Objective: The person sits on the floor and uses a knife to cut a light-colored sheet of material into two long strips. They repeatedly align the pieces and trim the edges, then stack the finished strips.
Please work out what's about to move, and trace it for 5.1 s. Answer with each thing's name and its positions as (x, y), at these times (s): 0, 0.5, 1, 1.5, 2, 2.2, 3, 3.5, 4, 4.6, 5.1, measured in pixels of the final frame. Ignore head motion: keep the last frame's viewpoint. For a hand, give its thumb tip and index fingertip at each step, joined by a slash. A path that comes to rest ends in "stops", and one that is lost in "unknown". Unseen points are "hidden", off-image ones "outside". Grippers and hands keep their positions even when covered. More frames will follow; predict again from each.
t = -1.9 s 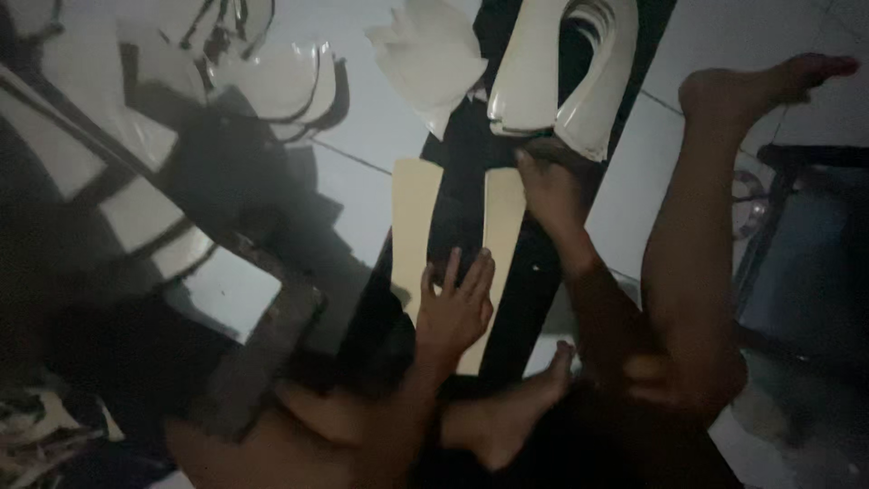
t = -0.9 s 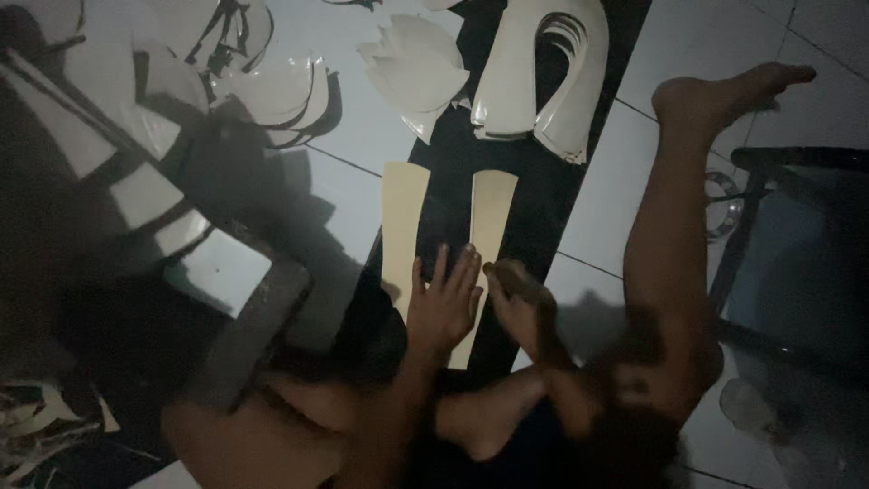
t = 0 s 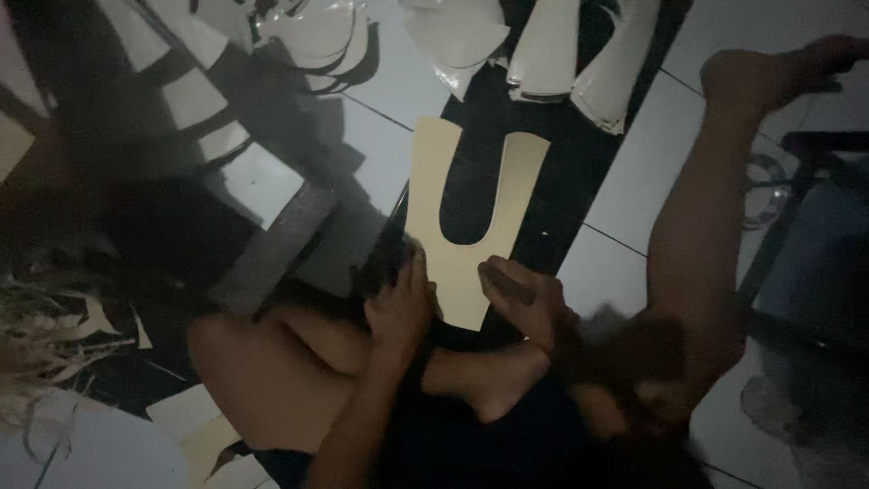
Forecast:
U-shaped cream sheet with tan backing: (455, 266) (446, 258) (488, 266) (493, 276) (469, 237) (610, 37) outside (561, 43) stops
U-shaped cream sheet with tan tip: hidden hidden hidden hidden hidden hidden hidden hidden hidden (492, 188) (400, 170)
dark metal hammer: (509, 284) (492, 265) (592, 249) (601, 244) (622, 246) (617, 226) stops
left hand: (432, 290)/(417, 255) (435, 282)/(422, 250) (441, 280)/(445, 243) (457, 264)/(452, 253) (369, 229)/(392, 236) (405, 278)/(387, 265) (450, 301)/(405, 261) (268, 237)/(170, 155) unknown
right hand: (482, 280)/(484, 264) (464, 268)/(464, 247) (562, 255)/(556, 227) (563, 262)/(559, 225) (556, 260)/(551, 235) (618, 142)/(622, 120) (569, 143)/(578, 141) (551, 273)/(547, 267) (547, 273)/(563, 273) (579, 226)/(562, 221) (517, 222)/(516, 200)

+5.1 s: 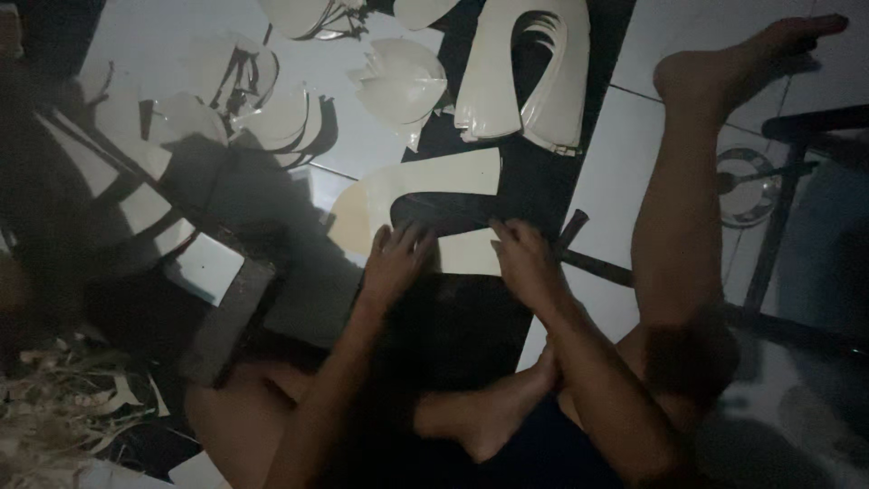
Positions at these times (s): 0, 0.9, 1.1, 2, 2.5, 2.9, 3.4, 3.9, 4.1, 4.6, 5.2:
U-shaped cream sheet with tan tip: (377, 206) (366, 223) (369, 222) (385, 234) (391, 232) stops
dark metal hammer: (584, 258) (584, 258) (584, 258) (581, 251) (552, 239) (543, 233) (526, 222) (518, 236) (510, 232) (502, 241) (493, 243)
left hand: (425, 261)/(433, 230) (463, 259)/(468, 243) (462, 264)/(474, 248) (490, 245)/(492, 235) (491, 246)/(500, 228) (486, 246)/(498, 227) (486, 243)/(496, 229) (484, 247)/(486, 236) (479, 251)/(479, 241) (472, 252)/(472, 245) (462, 258)/(466, 246)
right hand: (493, 242)/(492, 220) (492, 247)/(486, 238) (498, 248)/(491, 246) (691, 48)/(760, 45) (696, 24)/(810, 37) unknown

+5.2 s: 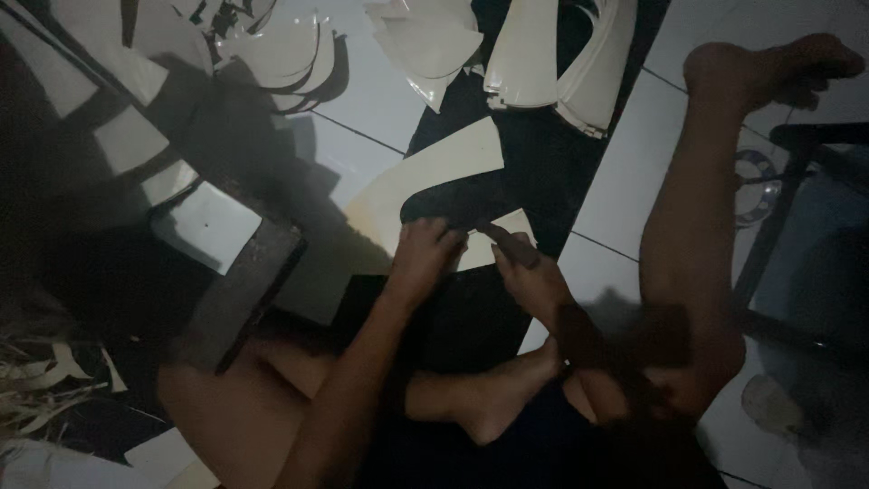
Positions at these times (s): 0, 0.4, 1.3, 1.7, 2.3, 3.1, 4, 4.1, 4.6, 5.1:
U-shaped cream sheet with tan tip: (382, 221) (385, 220) (408, 242) (405, 240) (408, 240) (404, 235) stops
dark metal hammer: (513, 246) (514, 246) (544, 223) (533, 237) (526, 241) (523, 246) (512, 244) (518, 248) (512, 244) (504, 253)
left hand: (454, 253)/(458, 240) (452, 250)/(461, 239) (481, 250)/(490, 235) (471, 254)/(478, 238) (471, 253)/(481, 241) (465, 255)/(469, 244) (469, 252)/(472, 244) (469, 252)/(470, 245) (464, 259)/(472, 240) (464, 259)/(468, 245)
right hand: (496, 253)/(496, 239) (495, 252)/(493, 237) (526, 231)/(528, 230) (516, 244)/(519, 243) (507, 245)/(505, 231) (505, 250)/(505, 238) (499, 252)/(501, 237) (498, 252)/(504, 243) (499, 257)/(499, 239) (492, 261)/(496, 246)

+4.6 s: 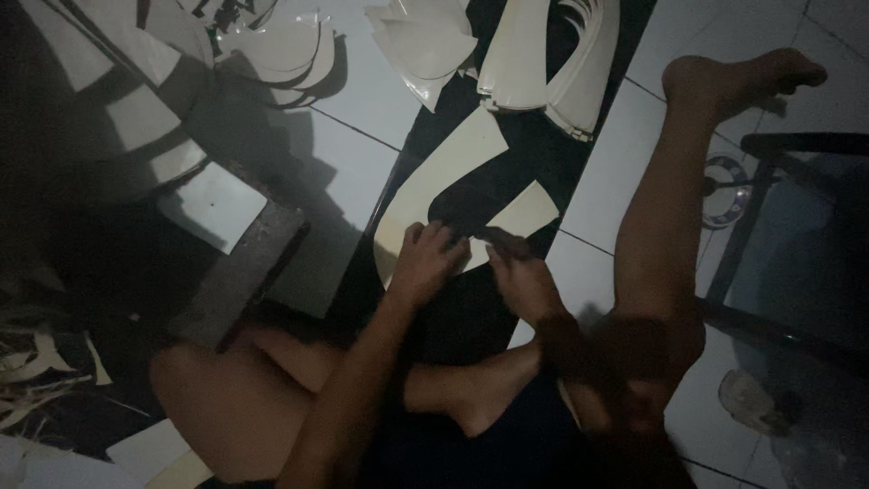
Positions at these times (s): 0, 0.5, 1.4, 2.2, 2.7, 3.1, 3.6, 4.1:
U-shaped cream sheet with tan tip: (398, 234) (397, 233) (422, 239) (427, 224) (479, 268) stops
dark metal hammer: (505, 243) (497, 252) (525, 248) (522, 247) (519, 248) (524, 244) (514, 252) (515, 256)
left hand: (458, 259)/(465, 240) (457, 259)/(461, 245) (493, 244)/(483, 237) (478, 258)/(483, 247) (470, 257)/(481, 247) (474, 257)/(480, 247) (468, 257)/(471, 248) (470, 258)/(473, 249)
right hand: (494, 255)/(493, 238) (485, 259)/(489, 245) (509, 254)/(510, 240) (505, 255)/(510, 249) (506, 258)/(507, 243) (509, 258)/(513, 252) stops

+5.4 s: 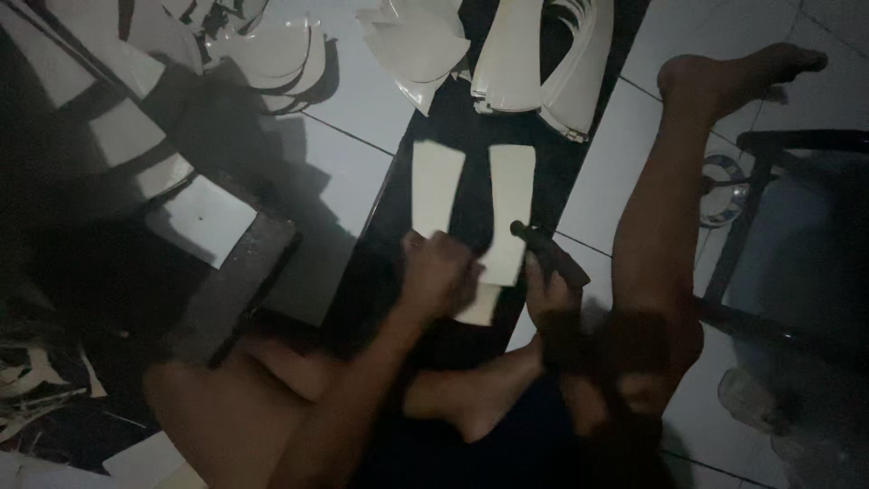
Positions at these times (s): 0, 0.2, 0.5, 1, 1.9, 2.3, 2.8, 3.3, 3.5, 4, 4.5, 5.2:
U-shaped cream sheet with tan tip: (493, 269) (506, 278) (504, 266) (501, 228) (500, 242) (494, 245) (491, 242) (503, 209) stops
dark metal hammer: (549, 254) (553, 239) (552, 233) (551, 239) (519, 228) (517, 233) (518, 229) (514, 237) (514, 237) (505, 242) (499, 243) (510, 246)
left hand: (477, 269)/(466, 264) (496, 280)/(481, 281) (491, 280)/(479, 275) (470, 250)/(474, 227) (475, 252)/(482, 232) (477, 248)/(475, 237) (472, 246)/(474, 236) (464, 251)/(472, 237) (462, 256)/(473, 240) (465, 249)/(465, 237) (461, 250)/(466, 245) (451, 248)/(460, 243)
right hand: (533, 256)/(536, 252) (529, 243)/(535, 239) (515, 246)/(524, 239) (530, 243)/(543, 221) (511, 245)/(512, 221) (506, 248)/(501, 222) (504, 249)/(509, 241) (502, 251)/(502, 237) (497, 247)/(498, 235) (495, 257)/(498, 238) (492, 257)/(497, 245) (491, 256)/(487, 235)

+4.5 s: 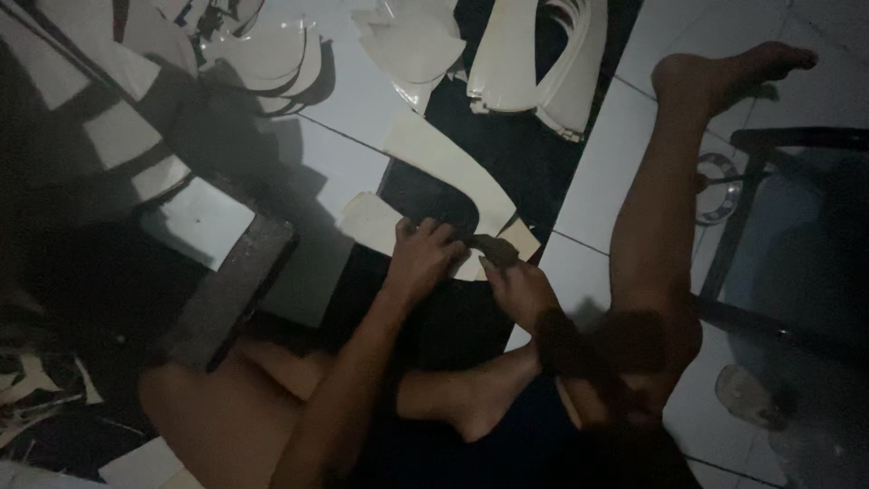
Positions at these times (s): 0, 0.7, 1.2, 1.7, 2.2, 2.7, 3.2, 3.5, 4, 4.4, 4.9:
U-shaped cream sheet with tan tip: (494, 217) (498, 215) (493, 217) (497, 214) (506, 211) stops
dark metal hammer: (494, 250) (506, 253) (491, 258) (503, 247) (529, 251) (522, 253) (515, 256) (523, 249) (524, 252) (504, 260) (518, 248)
left hand: (457, 256)/(462, 252) (446, 255)/(455, 250) (445, 258)/(445, 244) (437, 258)/(446, 249) (454, 260)/(453, 248) (469, 255)/(474, 245) (454, 252)/(463, 239) (449, 252)/(461, 244) (452, 253)/(460, 247) (449, 250)/(459, 242) (438, 254)/(442, 241)
right hand: (488, 263)/(492, 252) (487, 263)/(482, 242) (481, 272)/(490, 269) (480, 259)/(480, 257) (515, 264)/(522, 260) (505, 259)/(511, 251) (501, 267)/(510, 267) (503, 261)/(508, 264) (500, 265)/(503, 258) (490, 267)/(491, 247) (499, 260)/(505, 255)

